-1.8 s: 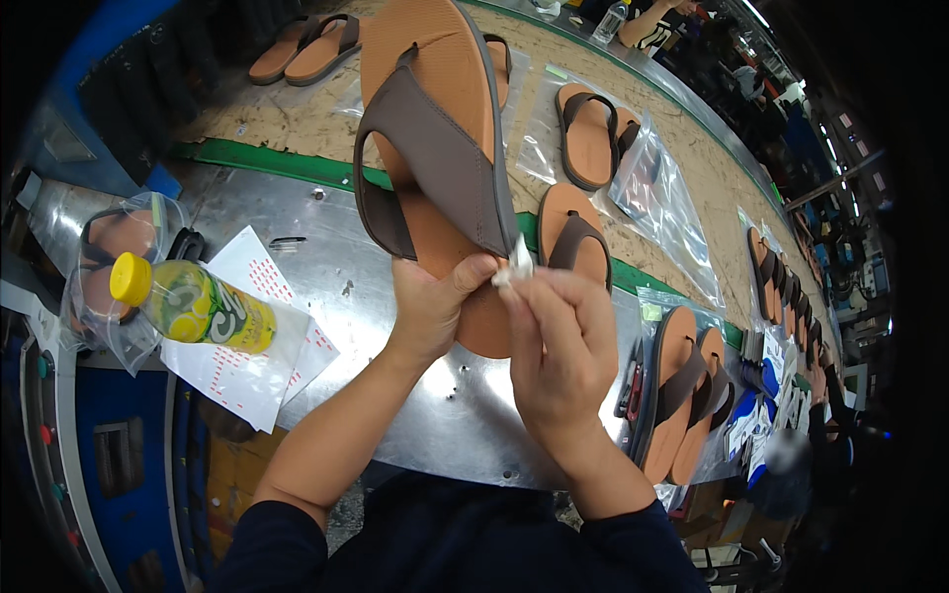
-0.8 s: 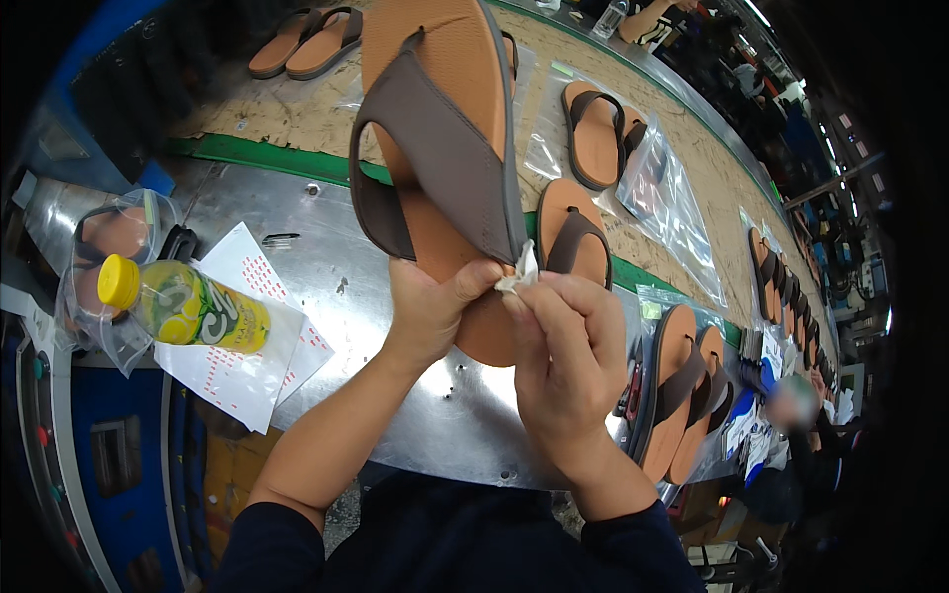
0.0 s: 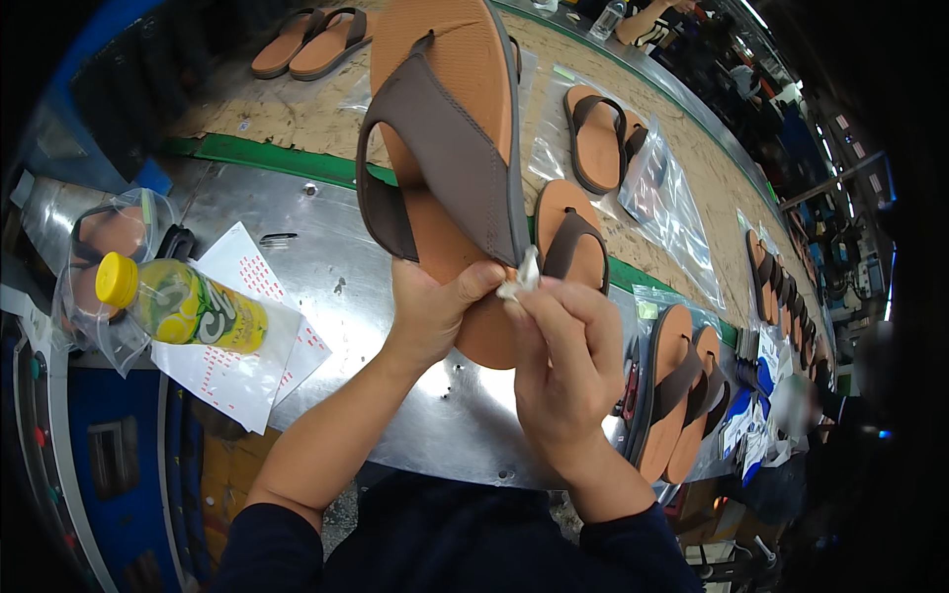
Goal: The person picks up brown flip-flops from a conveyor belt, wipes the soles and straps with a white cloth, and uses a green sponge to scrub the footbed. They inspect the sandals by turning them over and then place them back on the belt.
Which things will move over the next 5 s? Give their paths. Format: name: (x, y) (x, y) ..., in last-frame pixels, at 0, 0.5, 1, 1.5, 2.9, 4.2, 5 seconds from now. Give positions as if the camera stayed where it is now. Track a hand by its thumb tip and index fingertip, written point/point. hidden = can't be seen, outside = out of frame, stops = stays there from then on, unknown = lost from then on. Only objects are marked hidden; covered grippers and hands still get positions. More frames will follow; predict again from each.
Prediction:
brown flip-flop (left foot): (449, 178) (449, 174) (428, 174) (431, 175) (429, 179) (496, 225) (458, 194)
small white cloth: (522, 277) (532, 287) (507, 292) (587, 387) (259, 284) stops
left hand: (497, 264)/(481, 222) (497, 259)/(498, 250) (474, 246)/(481, 247) (444, 254)/(467, 222) (416, 225)/(458, 224) (484, 275)/(502, 256) (452, 242)/(470, 237)
right hand: (513, 307)/(528, 295) (520, 322)/(535, 305) (521, 330)/(537, 324) (599, 348)/(600, 347) (275, 361)/(278, 321) (538, 296)/(534, 250) (486, 403)/(507, 261)

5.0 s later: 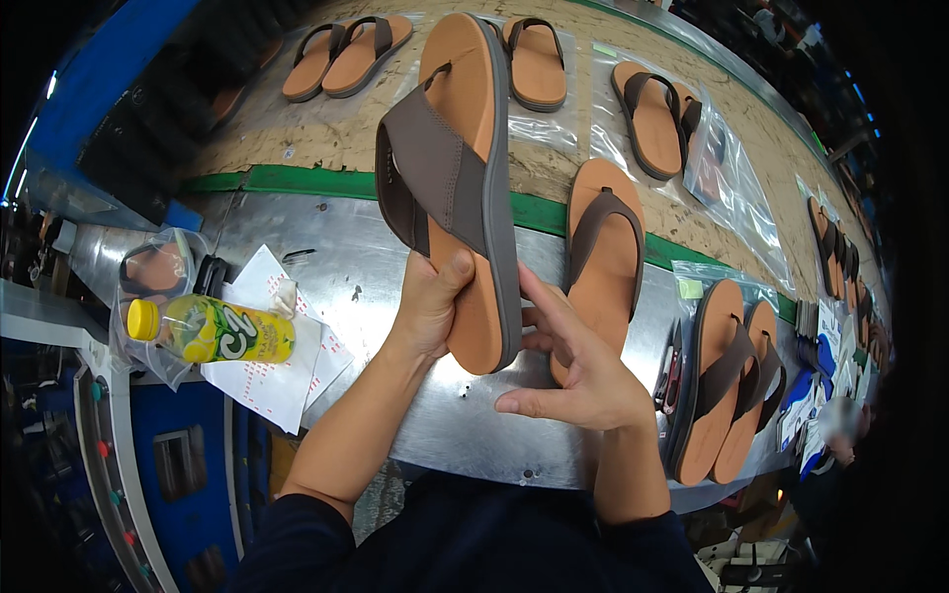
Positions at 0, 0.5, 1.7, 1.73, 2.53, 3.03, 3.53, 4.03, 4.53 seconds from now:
brown flip-flop (left foot): (457, 193) (461, 194) (426, 186) (427, 184) (456, 181) (456, 180) (453, 162) (478, 174) (494, 178)
left hand: (448, 245)/(483, 233) (461, 252)/(484, 229) (446, 263)/(454, 226) (452, 266)/(456, 226) (516, 303)/(489, 254) (518, 299)/(478, 235) (513, 270)/(457, 213) (520, 280)/(441, 208) (526, 286)/(452, 212)
right hand: (499, 408)/(514, 258) (604, 271)/(559, 323) (503, 362)/(510, 268) (505, 358)/(513, 266) (531, 322)/(540, 268) (539, 319)/(540, 268) (544, 302)/(545, 285) (541, 300)/(549, 292) (548, 300)/(557, 297)

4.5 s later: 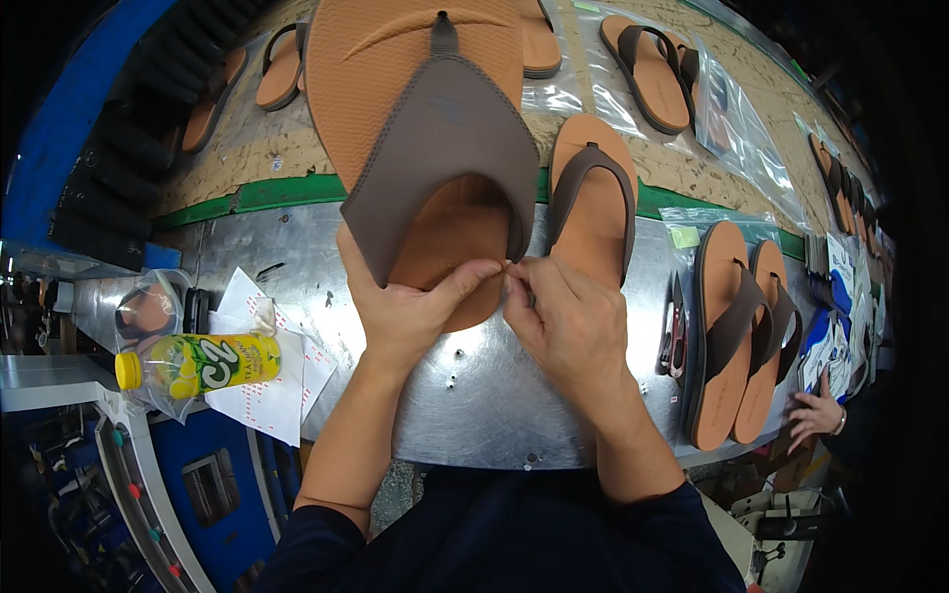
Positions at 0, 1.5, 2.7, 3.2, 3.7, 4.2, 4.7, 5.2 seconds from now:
brown flip-flop (left foot): (436, 160) (438, 166) (386, 182) (442, 180) (442, 135) (459, 130) (400, 238) (455, 160)
brown flip-flop (right foot): (593, 213) (593, 213) (593, 213) (586, 205) (643, 141) (628, 139) (521, 222) (618, 145)
left hand: (490, 268)/(399, 204) (492, 270)/(405, 203) (391, 263)/(434, 180) (438, 257)/(487, 205) (447, 240)/(405, 183) (434, 231)/(391, 173) (416, 246)/(461, 211) (415, 182)/(489, 157)
right hand: (515, 280)/(524, 276) (516, 283)/(527, 278) (617, 215)/(644, 206) (569, 254)/(533, 227) (637, 229)/(700, 178) (640, 224)/(697, 175) (566, 243)/(583, 191) (575, 298)/(630, 178)

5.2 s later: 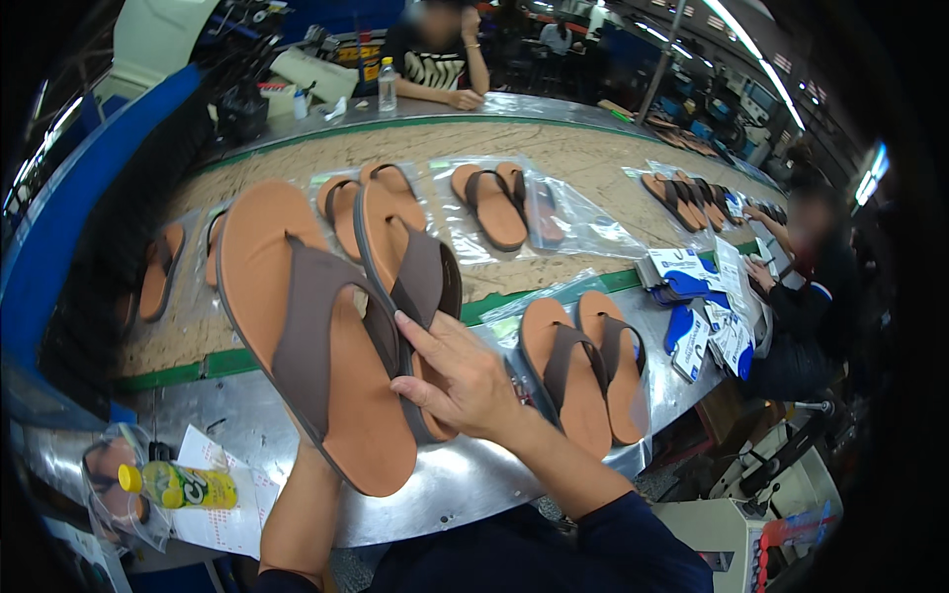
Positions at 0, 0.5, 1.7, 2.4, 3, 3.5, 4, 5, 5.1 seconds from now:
brown flip-flop (left foot): (319, 334) (710, 238) (735, 254) (675, 214) (496, 209) (557, 173) (654, 199) (475, 328) (479, 318)
brown flip-flop (right foot): (409, 296) (638, 208) (691, 217) (612, 209) (540, 206) (544, 197) (551, 182) (393, 338) (395, 334)
roll of masking tape: hidden hidden (617, 235) (538, 217) (478, 217) (469, 246) stops
clear plastic bag: (575, 216) (575, 216) (609, 186) (494, 230) stops
left hand: (303, 352)/(345, 326) (568, 236)/(558, 235) (625, 212)/(616, 184) (537, 247)/(516, 234) (482, 242)/(465, 238) (484, 273)/(472, 256) (461, 273)/(452, 248) (354, 390)/(338, 347) (343, 398)/(337, 341)
right hand: (395, 392)/(406, 317) (696, 245)/(683, 230) (725, 269)/(716, 242) (690, 231)/(681, 225) (527, 184)/(535, 173) (574, 172)/(565, 178) (633, 219)/(616, 196) (438, 349)/(420, 331) (437, 350)/(425, 329)

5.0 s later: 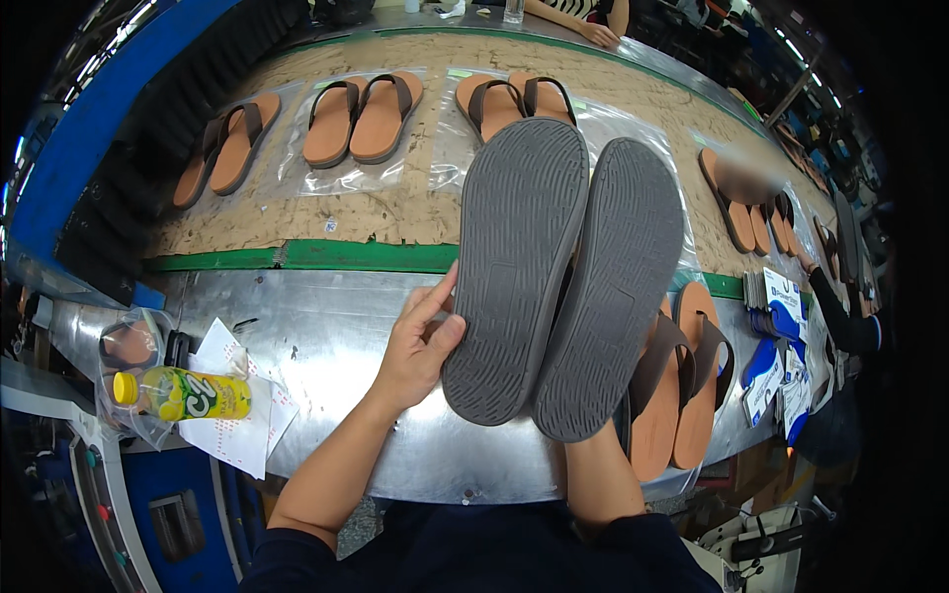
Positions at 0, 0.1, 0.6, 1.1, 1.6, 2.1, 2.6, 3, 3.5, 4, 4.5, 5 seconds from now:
brown flip-flop (left foot): (612, 289) (620, 280) (399, 293) (429, 271) (420, 272) (414, 286) (403, 261) (388, 211) (404, 218) (399, 226) (334, 271) (368, 282)
brown flip-flop (right foot): (515, 271) (516, 266) (489, 277) (522, 276) (523, 277) (501, 279) (537, 256) (525, 214) (527, 227) (515, 228) (572, 242) (525, 284)
left hand: (455, 323)/(443, 263) (443, 332)/(444, 257) (327, 303)/(410, 266) (377, 271)/(398, 239) (364, 283)/(412, 261) (433, 315)/(458, 293) (383, 303)/(404, 270) (370, 280)/(324, 240) (400, 304)/(352, 241) (387, 307)/(345, 239) (306, 282)/(342, 250) (276, 288)/(351, 247)
right hand: (565, 300)/(546, 271) (565, 301)/(553, 271) (521, 314)/(574, 271) (557, 283)/(547, 262) (578, 283)/(535, 272) (495, 312)/(474, 302) (527, 319)/(539, 279) (563, 301)/(592, 255) (544, 300)/(580, 250) (528, 304)/(564, 252) (602, 304)/(572, 262) (610, 298)/(549, 251)

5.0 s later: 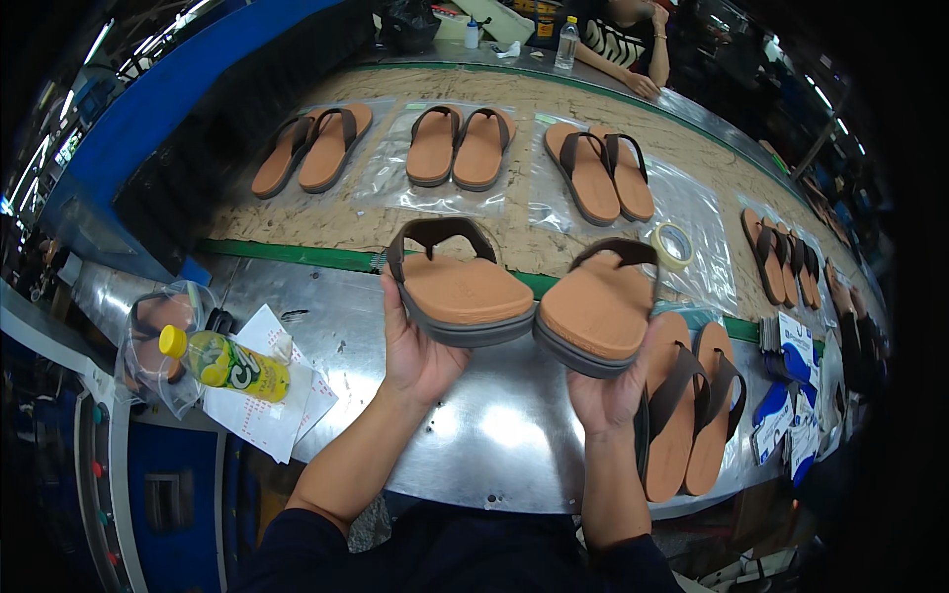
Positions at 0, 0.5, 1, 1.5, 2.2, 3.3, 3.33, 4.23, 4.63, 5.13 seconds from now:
brown flip-flop (left foot): (460, 289) (463, 300) (415, 294) (648, 297) (662, 305) (510, 292) (508, 293) (517, 256) (666, 267) (705, 213)
brown flip-flop (right foot): (598, 308) (580, 320) (513, 300) (546, 274) (581, 278) (573, 303) (571, 303) (607, 261) (683, 233) (733, 214)
left hand: (369, 280)/(447, 256) (389, 282)/(476, 267) (353, 311)/(447, 285) (573, 465)/(595, 412) (533, 418)/(525, 416) (498, 337)/(511, 314) (497, 338)/(511, 315) (500, 355)/(465, 289) (504, 352)/(506, 314) (491, 344)/(491, 321)
right hand: (665, 327)/(621, 282) (632, 320)/(579, 292) (551, 349)/(573, 306) (588, 317)/(564, 290) (623, 300)/(603, 272) (580, 334)/(544, 312) (578, 336)/(543, 313) (543, 340)/(564, 315) (681, 295)/(669, 280) (711, 221)/(713, 220)

